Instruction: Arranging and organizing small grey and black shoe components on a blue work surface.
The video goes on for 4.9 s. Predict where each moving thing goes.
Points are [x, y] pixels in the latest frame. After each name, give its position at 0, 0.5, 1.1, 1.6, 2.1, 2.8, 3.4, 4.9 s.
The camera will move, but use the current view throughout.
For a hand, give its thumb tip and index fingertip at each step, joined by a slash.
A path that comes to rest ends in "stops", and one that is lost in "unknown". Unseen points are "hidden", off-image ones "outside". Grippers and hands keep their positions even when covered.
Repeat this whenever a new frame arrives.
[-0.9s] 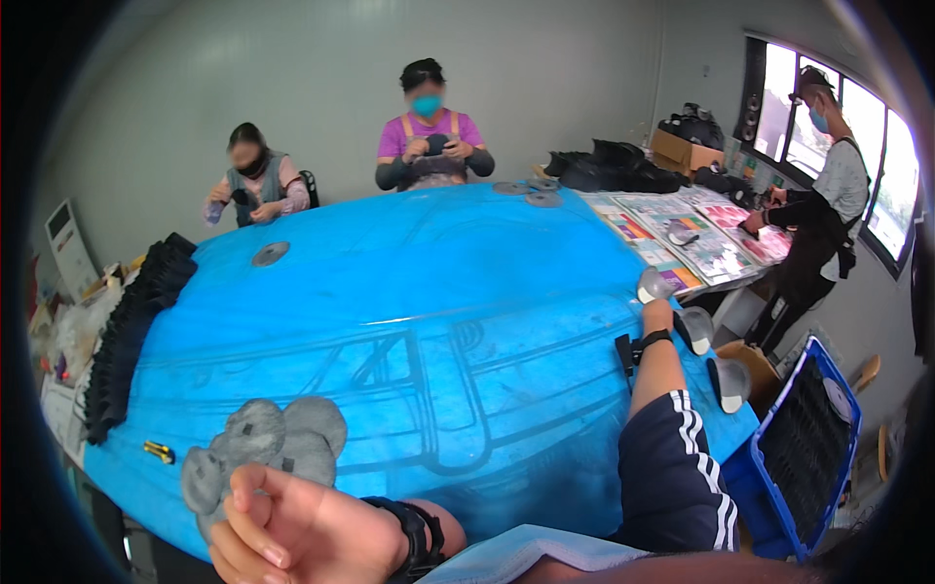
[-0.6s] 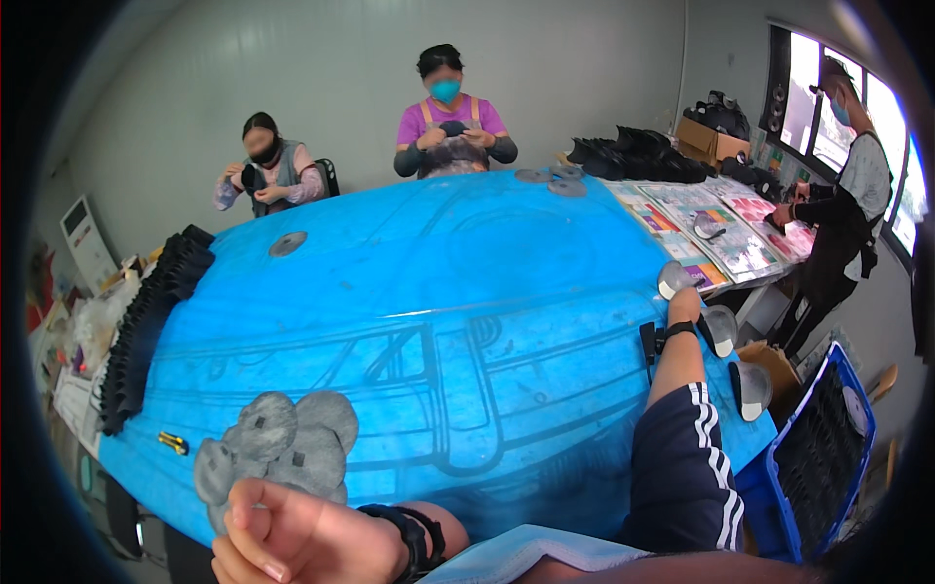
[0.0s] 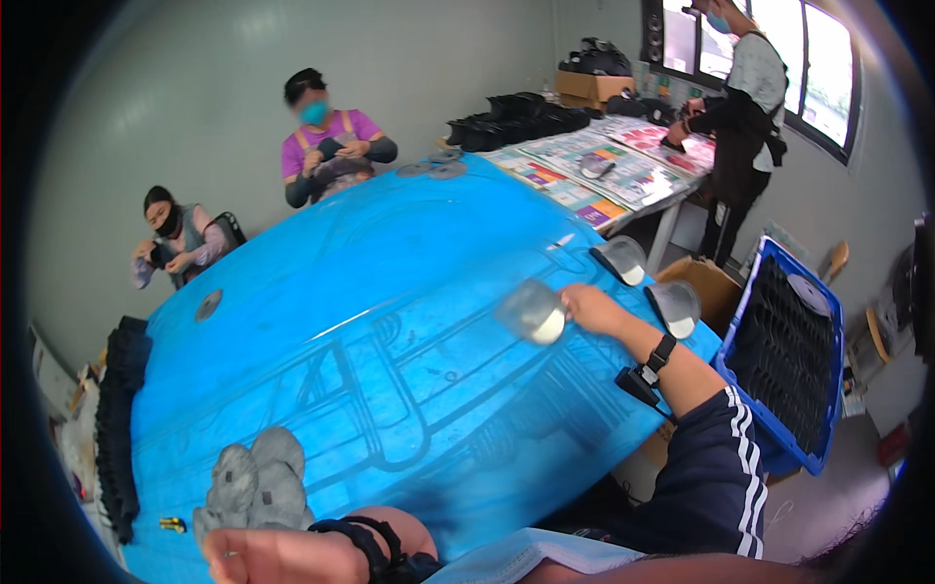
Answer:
grey shoe toe piece with white tip: [533, 312] [538, 331] stops
grey shoe toe piece with white tip: [621, 260] [617, 263] [584, 280] [593, 284] stops
grey shoe toe piece with white tip: [673, 307] [673, 307] [673, 307] [669, 307] [661, 313] [462, 532] stops
left hand: outside outside outside outside [366, 573]/outside [283, 581]/[263, 574] [277, 577]/[257, 565] [295, 561]/[292, 561]
right hand: [568, 301]/[556, 297] [602, 265]/[619, 206] [573, 305]/[593, 239] [649, 315]/[674, 252] [658, 337]/[687, 258] [510, 526]/[508, 445] [553, 473]/[553, 460] [337, 560]/[317, 555]

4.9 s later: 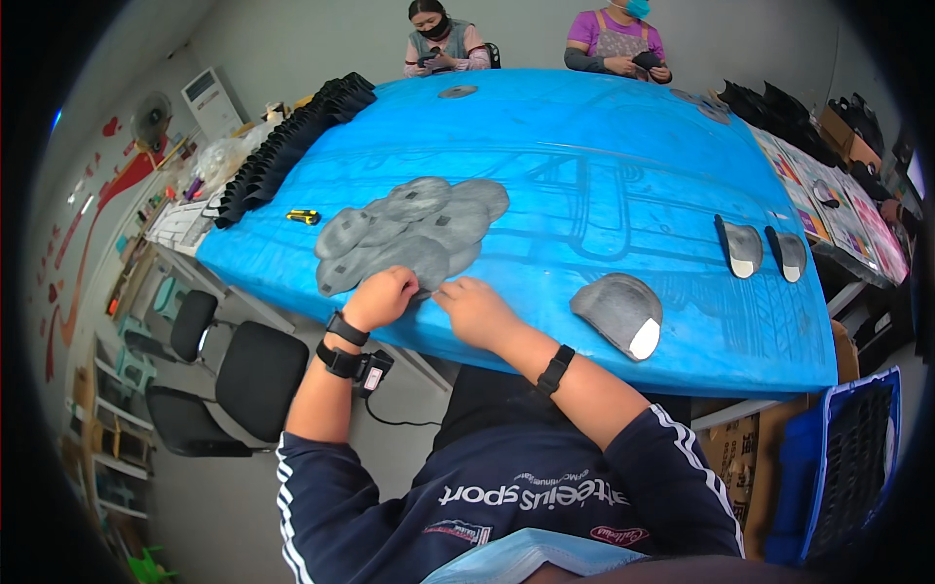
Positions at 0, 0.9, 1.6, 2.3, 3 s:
flat grey and black oval fabric piece: [408, 266] [382, 233] [468, 213] [650, 350] [639, 351]
left hand: [414, 285]/[410, 284] [352, 204]/[349, 206] [400, 155]/[400, 143] [583, 345]/[576, 299] [564, 339]/[562, 323]
right hand: [453, 308]/[438, 294] [446, 307]/[430, 292] [518, 271]/[572, 229] [683, 347]/[690, 336] [687, 347]/[692, 331]

